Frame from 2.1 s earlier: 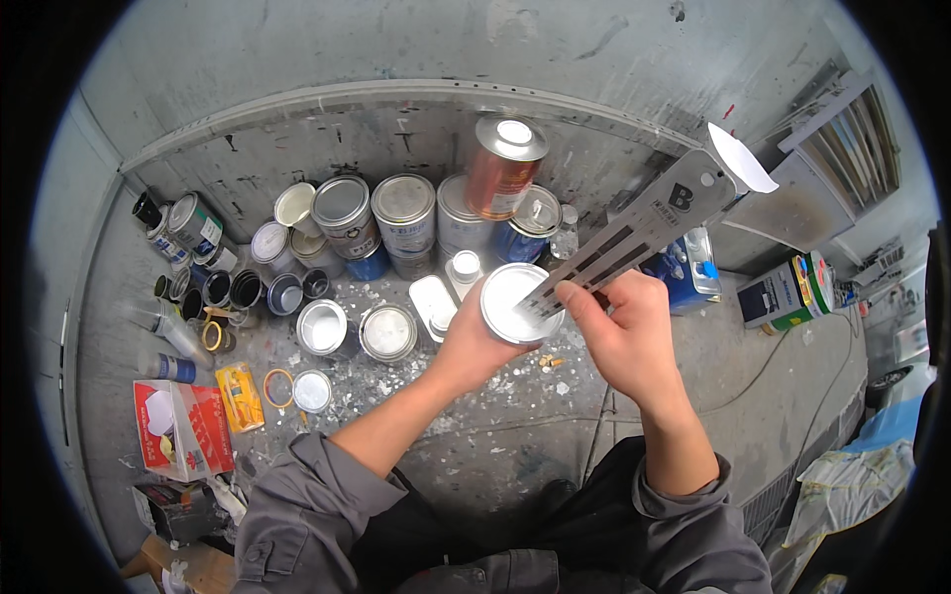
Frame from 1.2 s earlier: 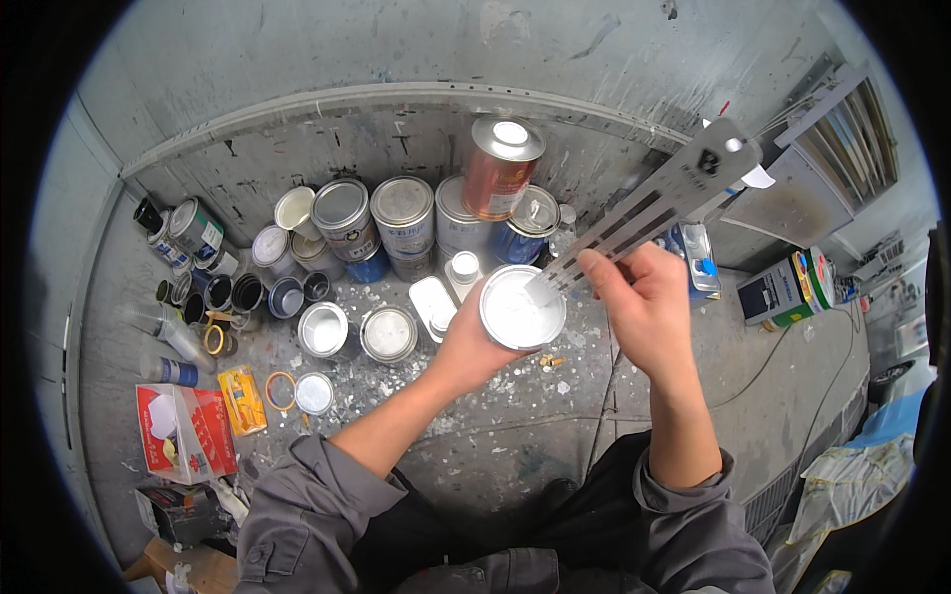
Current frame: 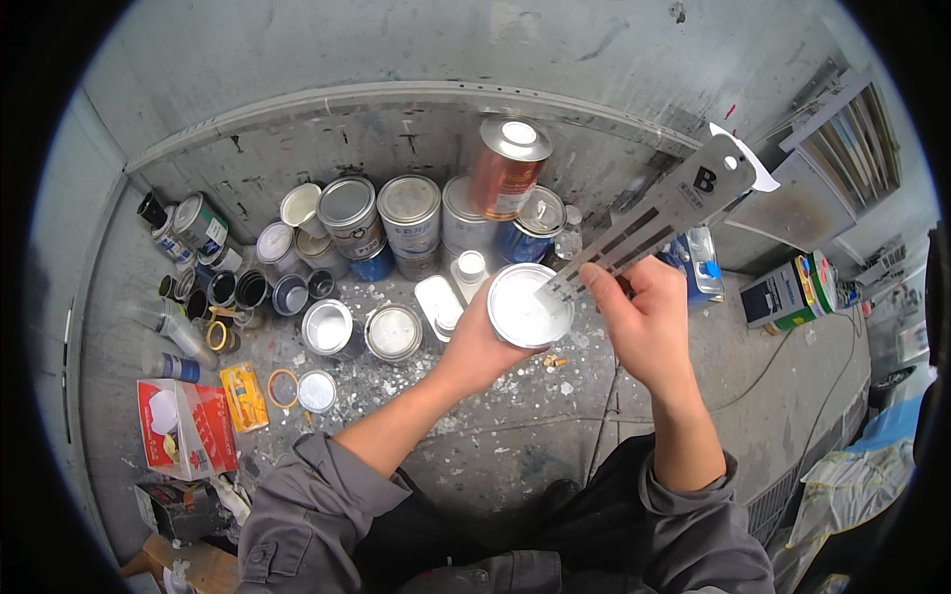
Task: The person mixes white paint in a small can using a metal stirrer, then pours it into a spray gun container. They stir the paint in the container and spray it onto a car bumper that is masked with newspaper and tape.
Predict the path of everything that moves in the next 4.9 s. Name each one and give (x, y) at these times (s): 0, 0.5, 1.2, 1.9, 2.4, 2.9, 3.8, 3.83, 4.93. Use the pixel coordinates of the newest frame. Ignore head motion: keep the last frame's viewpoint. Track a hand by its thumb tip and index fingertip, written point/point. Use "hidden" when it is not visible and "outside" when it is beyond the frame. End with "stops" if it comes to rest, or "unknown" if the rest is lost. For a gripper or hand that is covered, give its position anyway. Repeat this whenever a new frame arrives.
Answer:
slotted metal stirrer: (648, 221) (645, 220) (640, 248) (656, 216) (661, 220) (650, 224) (655, 289) (658, 286) (640, 233)
right hand: (589, 276)/(591, 263) (586, 272)/(588, 260) (570, 299)/(570, 286) (586, 273)/(588, 258) (594, 272)/(592, 261) (584, 279)/(582, 269) (580, 316)/(567, 308) (582, 311)/(570, 301) (580, 288)/(579, 277)

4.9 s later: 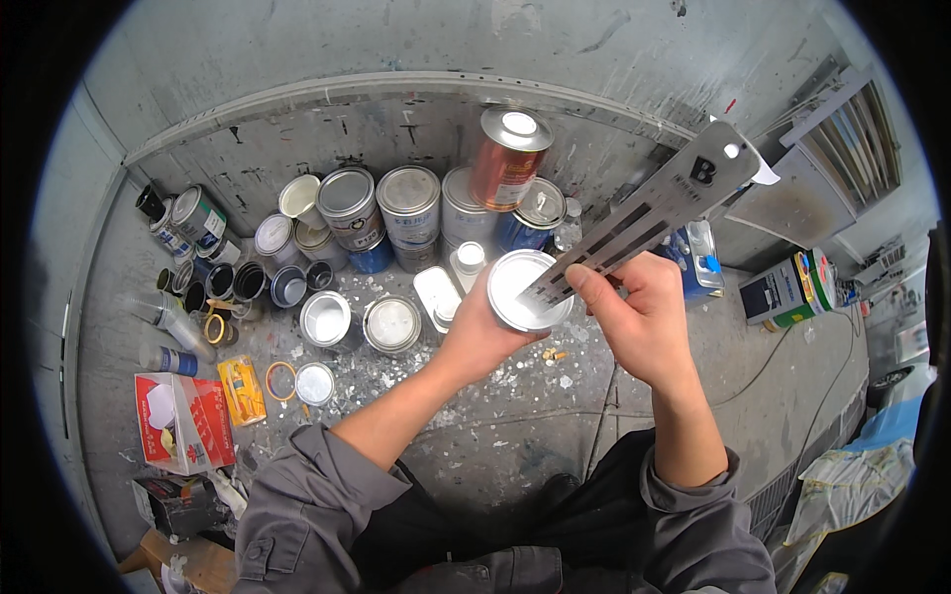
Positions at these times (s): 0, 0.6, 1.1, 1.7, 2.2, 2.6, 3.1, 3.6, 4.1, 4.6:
slotted metal stirrer: (639, 221) (652, 210) (646, 213) (666, 203) (677, 206) (631, 215) (672, 247) (661, 216) (650, 222) (651, 227)
right hand: (578, 276)/(577, 265) (586, 268)/(584, 256) (585, 271)/(583, 257) (594, 257)/(595, 243) (606, 251)/(603, 242) (570, 273)/(569, 260) (600, 277)/(588, 261) (596, 258)/(593, 255) (588, 268)/(586, 258) (588, 262)/(587, 259)

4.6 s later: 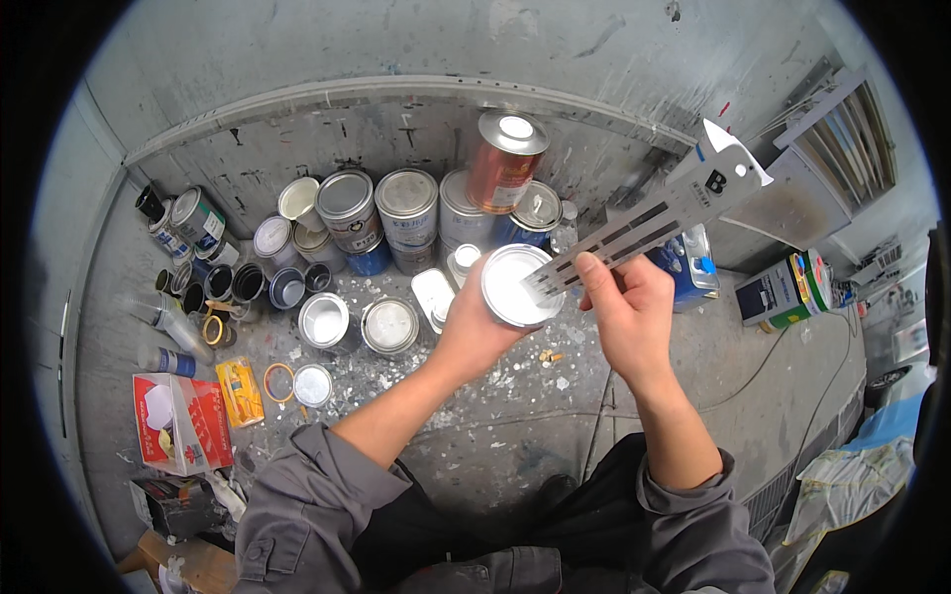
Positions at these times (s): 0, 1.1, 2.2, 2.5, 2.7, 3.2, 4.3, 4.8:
small open can of white paint: (523, 287) (514, 279) (511, 278) (517, 278) (528, 284) (533, 284) (538, 271) (550, 280)
slotted metal stirrer: (643, 227) (749, 258) (743, 243) (651, 271) (616, 282) (610, 283) (636, 254) (619, 280)
left hand: (547, 321)/(515, 255) (540, 316)/(504, 249) (543, 319)/(501, 246) (549, 323)/(512, 245) (557, 327)/(522, 251) (560, 324)/(529, 252) (566, 316)/(526, 236) (578, 326)/(554, 261)
right hand: (582, 262)/(581, 259) (758, 264)/(743, 229) (754, 245)/(737, 222) (696, 266)/(686, 270) (657, 284)/(649, 290) (651, 279)/(644, 284) (707, 270)/(687, 267) (663, 285)/(664, 266)

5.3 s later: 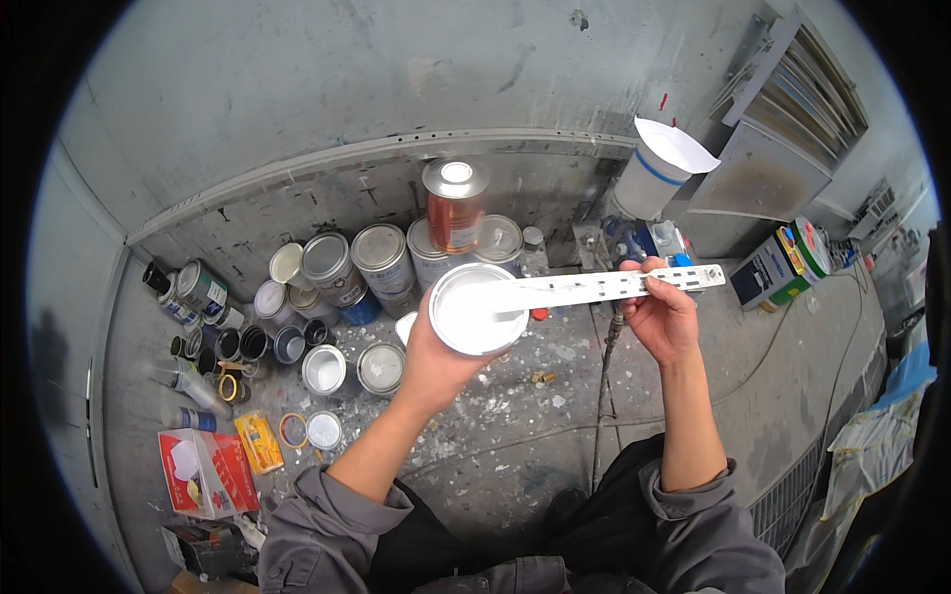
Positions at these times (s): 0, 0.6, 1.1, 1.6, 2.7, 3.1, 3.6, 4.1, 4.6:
small open can of white paint: (478, 310) (473, 309) (489, 313) (467, 307) (626, 114) (616, 112) (620, 100) (622, 94) (627, 94)
slotted metal stirrer: (609, 285) (629, 262) (561, 299) (628, 285) (573, 288) stops
left hand: (513, 348)/(467, 277) (507, 346)/(461, 277) (522, 352)/(486, 285) (502, 344)/(453, 276) (653, 135)/(617, 92) (634, 136)/(601, 86) (633, 131)/(606, 73) (629, 123)/(611, 62) (622, 117)/(621, 60)
right hand: (651, 279)/(650, 265) (677, 260)/(664, 267) (606, 283)/(600, 293) (659, 274)/(651, 282) (566, 285)/(559, 298) stops

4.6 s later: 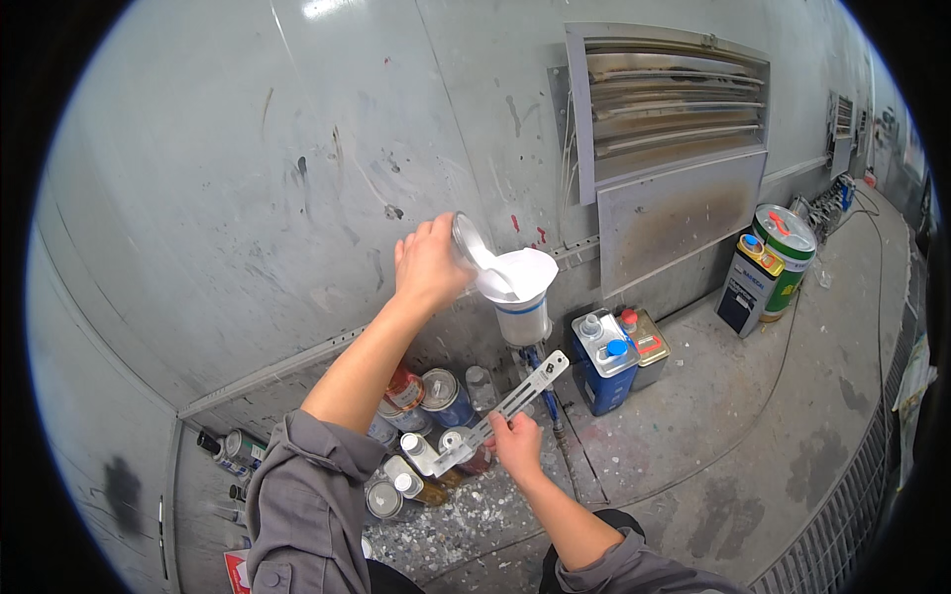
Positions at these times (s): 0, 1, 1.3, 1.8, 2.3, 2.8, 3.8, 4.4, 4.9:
small open can of white paint: (465, 247) (486, 243) (498, 242) (500, 249) (487, 243) (432, 216) (467, 505) (479, 496) (524, 482)
slotted metal stirrer: (501, 413) (503, 413) (503, 412) (504, 413) (508, 410) (547, 402) (479, 421) (494, 407) (558, 392)
blue rectangular solvent can: (605, 361) (605, 361) (605, 361) (605, 361) (605, 361) (605, 361) (605, 361) (608, 387) (628, 481)
left hand: (466, 271)/(450, 217) (483, 244)/(499, 217) (493, 246)/(512, 217) (491, 268)/(511, 219) (501, 265)/(465, 217) (459, 219)/(433, 206) (480, 531)/(469, 486) (494, 520)/(477, 475) (536, 508)/(518, 458)
right hand: (491, 412)/(492, 424) (491, 413)/(493, 422) (492, 413)/(492, 421) (493, 412)/(493, 420) (497, 410)/(498, 419) (543, 395)/(540, 409) (600, 358)/(635, 322) (623, 389)/(644, 348) (660, 497)/(654, 438)

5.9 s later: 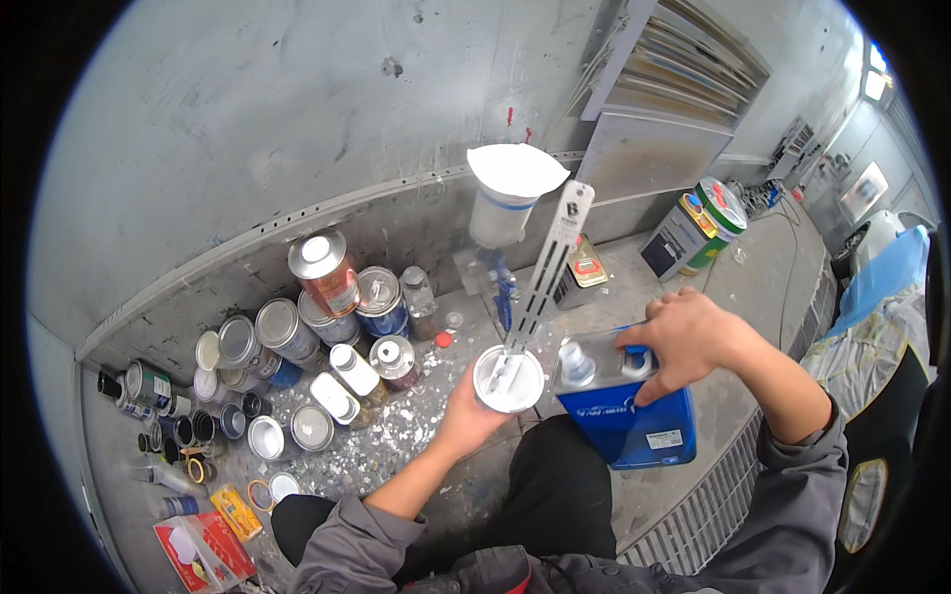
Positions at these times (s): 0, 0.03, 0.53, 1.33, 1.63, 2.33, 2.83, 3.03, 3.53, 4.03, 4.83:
small open can of white paint: (507, 380) (505, 376) (432, 424) (407, 413) (385, 421) (388, 432) (385, 432) (383, 430) (391, 418) (398, 445) (382, 397)
slotted metal stirrer: (542, 279) (540, 274) (451, 324) (457, 443) (444, 425) (459, 422) (460, 425) (460, 426) (459, 422) (459, 420) (467, 404)
blue rectangular solvent can: (626, 401) (626, 396) (559, 296) (516, 296) stops
left hand: (525, 412)/(497, 356) (526, 408)/(499, 351) (454, 451)/(423, 396) (411, 438)/(395, 386) (381, 438)/(373, 390) (381, 455)/(384, 400) (383, 458)/(388, 402) (383, 458)/(386, 402) (390, 441)/(384, 386) (385, 476)/(401, 416) (381, 417)/(366, 369)
right hand: (642, 405)/(628, 346) (647, 396)/(636, 338) (567, 300)/(590, 271) (463, 447)/(438, 437) (439, 433)/(411, 426) (455, 433)/(431, 428) (459, 433)/(435, 430) (457, 434)/(433, 430) (459, 432)/(432, 426) (469, 432)/(443, 427) (474, 414)/(459, 401)

